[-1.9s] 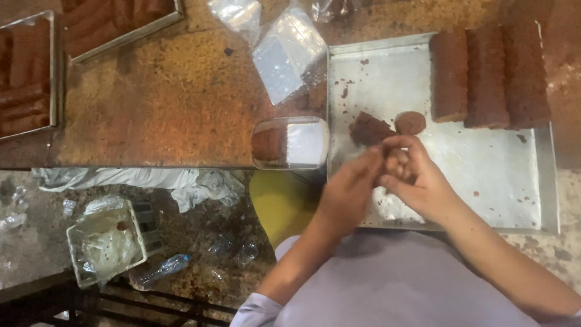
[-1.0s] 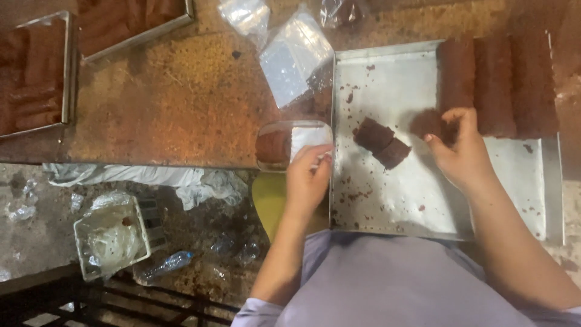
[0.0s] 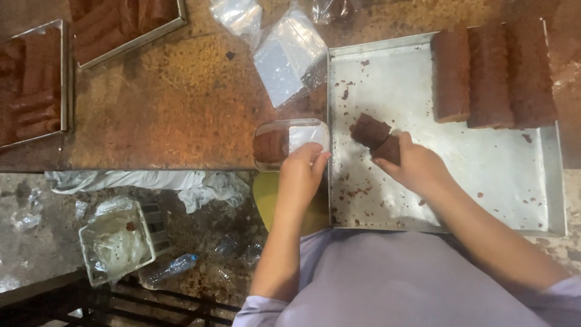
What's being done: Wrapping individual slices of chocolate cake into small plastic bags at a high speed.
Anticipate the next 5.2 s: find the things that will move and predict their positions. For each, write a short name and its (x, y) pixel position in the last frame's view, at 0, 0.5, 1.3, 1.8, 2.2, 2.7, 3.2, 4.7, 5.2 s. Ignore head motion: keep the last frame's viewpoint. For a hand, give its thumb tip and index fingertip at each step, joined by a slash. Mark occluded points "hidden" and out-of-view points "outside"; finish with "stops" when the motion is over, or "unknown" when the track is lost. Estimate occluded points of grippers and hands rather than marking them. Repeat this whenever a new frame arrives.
chocolate cake slice: hidden hidden (378, 174) (359, 148) (383, 154) hidden hidden hidden hidden
chocolate cake slice: hidden hidden (377, 133) (377, 133) (377, 133) (381, 139) (360, 154) hidden hidden
chocolate cake slice: hidden hidden (368, 130) (368, 130) (368, 130) (368, 130) (368, 130) (349, 152) hidden
small clear plastic bag: (307, 139) (369, 158) hidden hidden hidden hidden hidden hidden hidden
small clear plastic bag: hidden hidden (306, 138) (354, 160) (387, 158) hidden hidden hidden hidden
small clear plastic bag: hidden hidden hidden hidden hidden (304, 141) (351, 157) hidden hidden
left hand: (329, 155)/(323, 151) (362, 166)/(374, 141) (319, 153)/(317, 154) (354, 168)/(359, 135) (381, 187)/(396, 179) (309, 148)/(309, 146) (344, 170)/(350, 141) (342, 160)/(348, 135) (311, 159)/(320, 154)
right hand: (373, 162)/(398, 142) (402, 166)/(410, 143) (382, 168)/(391, 146) (365, 165)/(371, 155) (383, 158)/(382, 143) (365, 152)/(381, 131) (374, 162)/(387, 139) (360, 171)/(357, 153) (387, 110)/(374, 76)

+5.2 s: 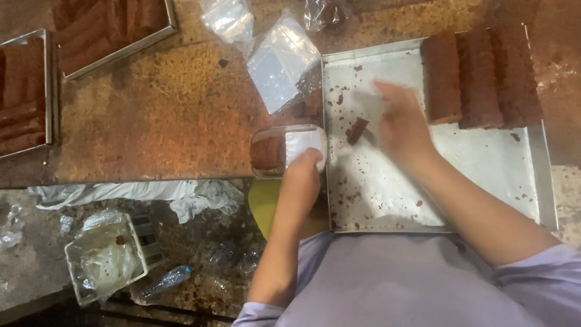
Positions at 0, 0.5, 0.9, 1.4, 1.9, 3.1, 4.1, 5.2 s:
chocolate cake roll: (441, 78) (441, 78) (441, 78) (441, 78) (441, 78) (441, 78) (441, 73) (405, 205)
chocolate cake slice: (357, 131) (370, 124) (352, 163) hidden hidden hidden hidden hidden
chocolate cake slice: hidden hidden hidden (450, 118) (373, 153) hidden hidden hidden
small clear plastic bag: (304, 145) (306, 146) (352, 173) hidden hidden hidden hidden hidden
small clear plastic bag: hidden hidden hidden (305, 147) (350, 171) hidden hidden hidden
left hand: (311, 165)/(320, 160) (313, 156)/(316, 154) (340, 169)/(347, 147) (317, 162)/(320, 155) (341, 174)/(350, 161) (324, 167)/(326, 157) (422, 237)/(431, 199) (315, 166)/(314, 158)
right hand: (387, 115)/(373, 82) (376, 133)/(383, 115) (354, 180)/(351, 167) (461, 116)/(454, 90) (372, 169)/(391, 140) (416, 141)/(430, 115) (417, 67)/(436, 26) (420, 175)/(399, 150)

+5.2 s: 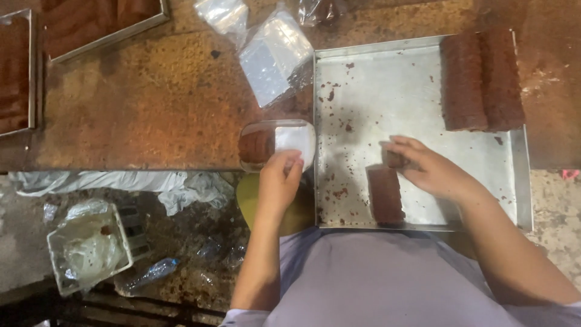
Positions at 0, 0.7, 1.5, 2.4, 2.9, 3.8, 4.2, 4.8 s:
chocolate cake slice: (394, 158) (418, 135) hidden hidden hidden hidden hidden hidden
chocolate cake slice: hidden hidden hidden hidden hidden (361, 133) (360, 134) (341, 165)
small clear plastic bag: hidden hidden hidden hidden (292, 142) (373, 163) hidden hidden
left hand: (302, 162)/(300, 153) (314, 171)/(325, 151) (304, 157)/(300, 145) (358, 186)/(366, 166) (302, 160)/(296, 156) (380, 196)/(394, 181) (308, 156)/(303, 161) (329, 169)/(334, 145)
right hand: (404, 173)/(384, 148) (415, 153)/(436, 130) (409, 142)/(409, 106) (368, 184)/(371, 148) (412, 201)/(367, 181) (376, 177)/(369, 148) (362, 155)/(361, 125) (335, 175)/(333, 152)

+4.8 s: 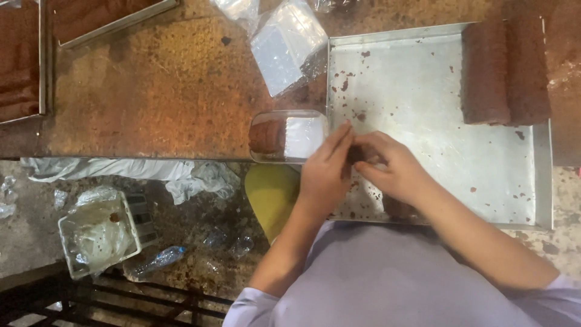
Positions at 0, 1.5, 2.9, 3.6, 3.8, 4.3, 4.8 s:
chocolate cake slice: hidden hidden (493, 106) (367, 154) (366, 156) (381, 146) (385, 180)
small clear plastic bag: hidden hidden (303, 129) (360, 161) (364, 161) (387, 146) (382, 179)
left hand: (344, 157)/(351, 132) (375, 177)/(392, 171) (315, 148)/(319, 141) (356, 162)/(367, 133) (359, 160)/(358, 134) (408, 191)/(425, 170) (321, 145)/(312, 149)
right hand: (350, 164)/(348, 139) (399, 151)/(381, 132) (492, 108)/(496, 75) (369, 171)/(375, 162) (372, 175)/(382, 124) (395, 153)/(404, 135) (431, 139)/(440, 141)

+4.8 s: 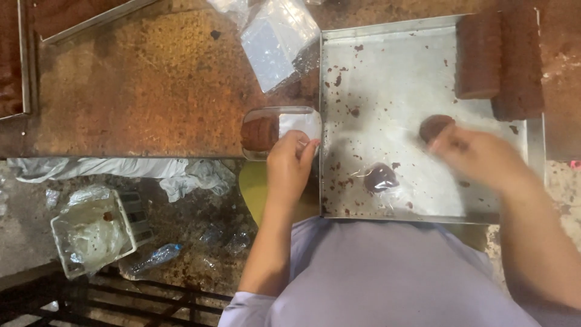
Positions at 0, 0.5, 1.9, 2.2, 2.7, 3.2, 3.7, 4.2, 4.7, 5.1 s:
chocolate cake roll: (478, 55) (478, 55) (478, 55) (478, 55) (478, 55) (478, 55) (477, 53) (477, 51) (406, 170) (404, 186)
chocolate cake slice: (437, 130) (439, 131) (393, 166) (414, 152) hidden hidden hidden hidden hidden hidden
chocolate cake slice: hidden hidden hidden hidden (475, 95) (364, 151) hidden hidden hidden hidden
small clear plastic bag: (300, 126) (299, 127) (393, 170) (414, 156) hidden hidden hidden hidden hidden hidden
left hand: (317, 143)/(307, 147) (302, 140)/(315, 130) (376, 178)/(398, 154) (363, 177)/(385, 167) (298, 144)/(309, 131) (354, 165)/(367, 136) (327, 138)/(329, 133) (350, 180)/(358, 173) (357, 204)/(357, 206) (354, 191)/(349, 187)
right hand: (428, 137)/(437, 139) (468, 112)/(477, 84) (391, 169)/(375, 154) (419, 157)/(402, 160) (474, 107)/(485, 91) (363, 164)/(371, 161) (463, 78)/(482, 38) (432, 46)/(471, 14) (394, 144)/(406, 126) (444, 173)/(409, 148)

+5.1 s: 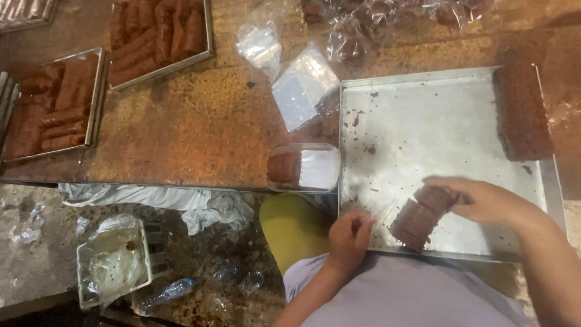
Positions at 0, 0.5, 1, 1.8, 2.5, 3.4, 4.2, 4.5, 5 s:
chocolate cake slice: (439, 193) (444, 195) (403, 192) hidden hidden hidden hidden hidden hidden
chocolate cake slice: hidden hidden hidden hidden hidden hidden (391, 191) (429, 158) hidden
small clear plastic bag: hidden hidden hidden (319, 159) (380, 184) hidden hidden hidden hidden
small clear plastic bag: hidden hidden hidden hidden hidden (320, 159) (395, 193) (429, 156) hidden
left hand: (372, 222)/(366, 219) (363, 209)/(364, 202) (388, 215)/(388, 187) (329, 173)/(327, 182) (368, 184)/(377, 175) (321, 171)/(327, 176) (384, 187)/(389, 167) (383, 189)/(382, 185) (321, 174)/(326, 171)
right hand: (460, 208)/(424, 184) (454, 204)/(415, 188) (425, 203)/(425, 202) (460, 213)/(396, 179) (406, 174)/(401, 153) (423, 183)/(398, 172) (390, 202)/(383, 179) (441, 179)/(427, 147) (431, 207)/(434, 199)

